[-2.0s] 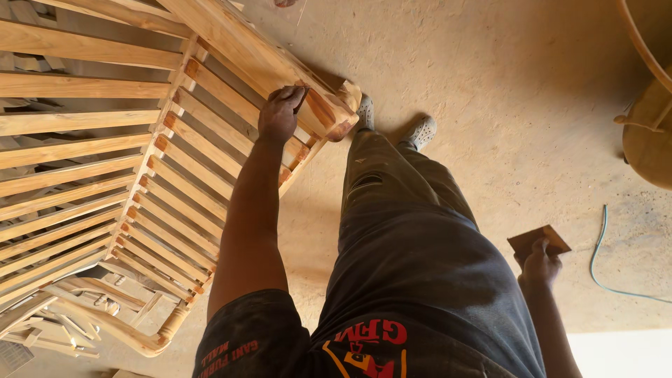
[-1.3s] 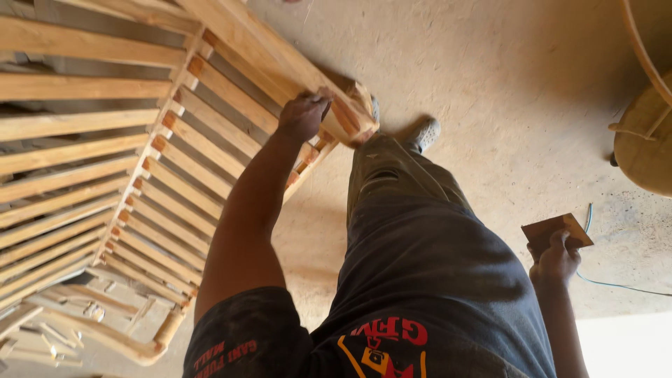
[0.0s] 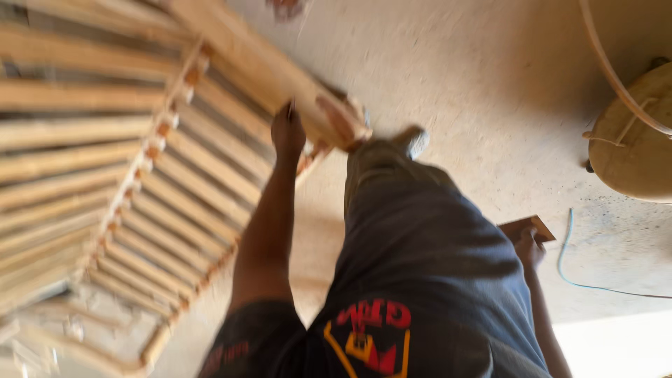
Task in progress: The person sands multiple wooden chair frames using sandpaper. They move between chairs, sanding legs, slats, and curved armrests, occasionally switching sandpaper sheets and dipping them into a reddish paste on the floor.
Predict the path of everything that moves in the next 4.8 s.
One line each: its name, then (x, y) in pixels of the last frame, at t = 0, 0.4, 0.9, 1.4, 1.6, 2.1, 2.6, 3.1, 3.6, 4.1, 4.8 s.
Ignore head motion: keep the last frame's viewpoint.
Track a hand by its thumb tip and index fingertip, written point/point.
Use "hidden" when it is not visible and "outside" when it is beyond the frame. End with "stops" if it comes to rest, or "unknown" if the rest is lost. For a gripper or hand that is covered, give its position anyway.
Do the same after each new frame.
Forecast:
dark metal putty scraper: (291, 109) (325, 106) (367, 68) (341, 72) (322, 48) outside outside outside outside hidden hidden
brown putty-coated scraper plate: (527, 232) (541, 211) (580, 118) outside outside outside outside outside outside outside outside
left hand: (300, 98)/(298, 88) (332, 100)/(330, 92) (373, 62)/(367, 55) (346, 67)/(337, 60) (325, 42)/(316, 38) outside outside outside outside outside outside
right hand: (531, 218)/(524, 231) (543, 198)/(534, 214) (588, 95)/(579, 112) outside outside outside outside outside outside outside outside

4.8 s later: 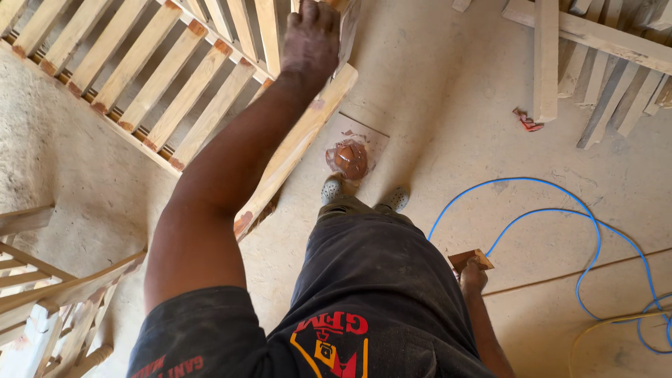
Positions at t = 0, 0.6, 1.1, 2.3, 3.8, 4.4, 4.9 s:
dark metal putty scraper: hidden (315, 12) hidden (329, 16) (335, 23) (338, 132) (406, 113)
brown putty-coated scraper plate: (469, 261) (461, 274) (464, 270) hidden (468, 266) (466, 256) (506, 217)
left hand: (322, 40)/(325, 8) (308, 29)/(322, 18) (317, 23)/(323, 15) (321, 21)/(336, 8) (331, 22)/(338, 15) (338, 135)/(342, 123) (406, 119)/(413, 104)
right hand: (477, 245)/(467, 253) (462, 261)/(456, 277) (468, 254)/(461, 269) unknown

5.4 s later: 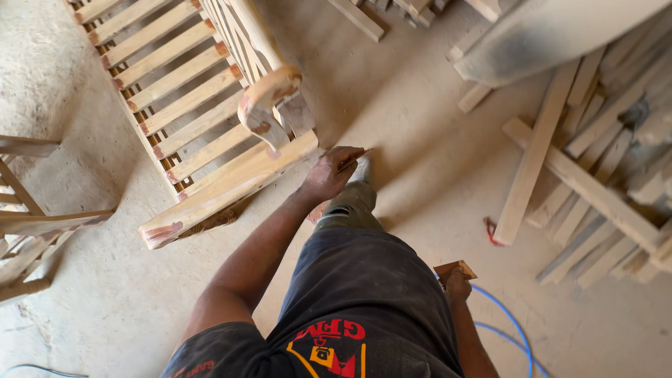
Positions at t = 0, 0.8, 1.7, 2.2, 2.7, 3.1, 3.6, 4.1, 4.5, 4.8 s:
dark metal putty scraper: (354, 158) (381, 19) outside outside (204, 22) (210, 20) (210, 10) (208, 8) (215, 26) (213, 32)
brown putty-coated scraper plate: (455, 272) (506, 153) outside outside outside outside outside outside outside outside
left hand: (355, 164)/(363, 150) (384, 27)/(386, 12) outside outside (215, 24)/(197, 23) (216, 18)/(201, 22) (216, 9)/(199, 11) (215, 6)/(199, 10) (219, 25)/(202, 25) (218, 30)/(204, 33)
right hand: (460, 256)/(456, 264) (505, 136)/(503, 146) outside outside outside outside outside outside outside outside

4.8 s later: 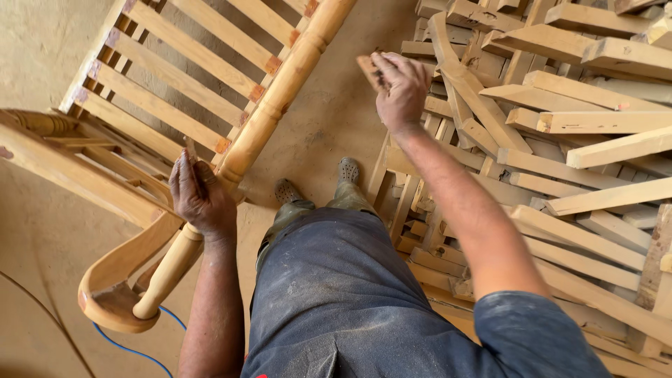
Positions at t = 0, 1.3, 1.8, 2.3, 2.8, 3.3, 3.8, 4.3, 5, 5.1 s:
dark metal putty scraper: (193, 160) (143, 166) (158, 164) (169, 167) (219, 118) (199, 266) (127, 349) (103, 370) (122, 359) (124, 357)
brown putty-coated scraper plate: (374, 73) (352, 128) (355, 127) (348, 137) (360, 119) (269, 201) (153, 285) (130, 310) (122, 334) (123, 329)
left hand: (199, 163)/(184, 151) (146, 161)/(137, 154) (161, 160)/(150, 151) (177, 169)/(163, 157) (229, 121)/(213, 111) (191, 291)/(196, 247) outside/(119, 339) outside/(103, 359) outside/(117, 341) outside/(117, 333)
right hand: (375, 67)/(376, 56) (346, 127)/(345, 123) (351, 128)/(346, 132) (343, 137)/(340, 141) (350, 120)/(353, 113) (267, 205)/(259, 192) (148, 290)/(147, 281) (121, 320)/(121, 302) (116, 343)/(115, 326) (116, 338)/(115, 322)

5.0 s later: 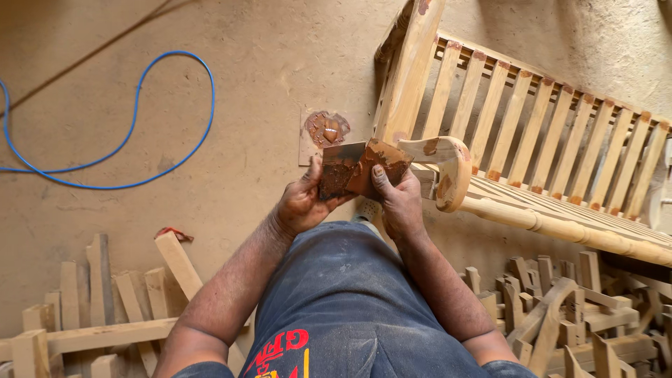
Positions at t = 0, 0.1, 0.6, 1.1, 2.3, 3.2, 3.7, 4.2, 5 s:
dark metal putty scraper: (341, 170) (349, 174) (359, 168) (352, 161) (350, 167) (348, 153) (346, 150) (342, 158) (355, 166)
brown putty-coated scraper plate: (379, 168) (384, 168) (394, 162) (374, 174) (373, 174) (371, 173) (363, 181) (394, 165) (375, 174)
left hand: (313, 159)/(350, 158) (327, 163)/(357, 156) (344, 172)/(364, 149) (343, 165)/(362, 149) (348, 177)/(363, 168) (337, 161)/(343, 126) (335, 156)/(337, 128) (312, 147)/(349, 135) (350, 161)/(370, 149)
right hand: (378, 169)/(374, 156) (382, 167)/(378, 155) (387, 162)/(384, 151) (367, 171)/(365, 161) (366, 171)/(360, 163) (365, 169)/(361, 160) (359, 177)/(354, 168) (399, 160)/(390, 153) (379, 170)/(368, 158)

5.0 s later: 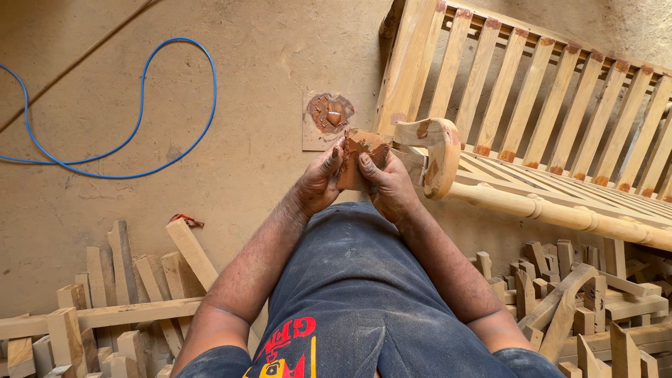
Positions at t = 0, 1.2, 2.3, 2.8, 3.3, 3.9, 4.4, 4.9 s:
dark metal putty scraper: (342, 152) (335, 154) (338, 149) (331, 153) (332, 161) (332, 164) (338, 167) (330, 173)
brown putty-coated scraper plate: (363, 160) (372, 152) (355, 170) (375, 149) (359, 161) (351, 166) (368, 152) (350, 166)
left hand: (334, 147)/(360, 133) (317, 165)/(341, 145) (326, 159)/(357, 146) (309, 156)/(342, 136) (330, 172)/(345, 161) (322, 172)/(344, 160) (336, 182)/(349, 169) (335, 185)/(347, 173)
right hand: (366, 156)/(357, 143) (365, 148)/(365, 140) (347, 165)/(345, 158) (368, 144)/(367, 135) (353, 157)/(351, 150) (349, 161)/(346, 156) (360, 147)/(357, 139) (347, 164)/(342, 158)

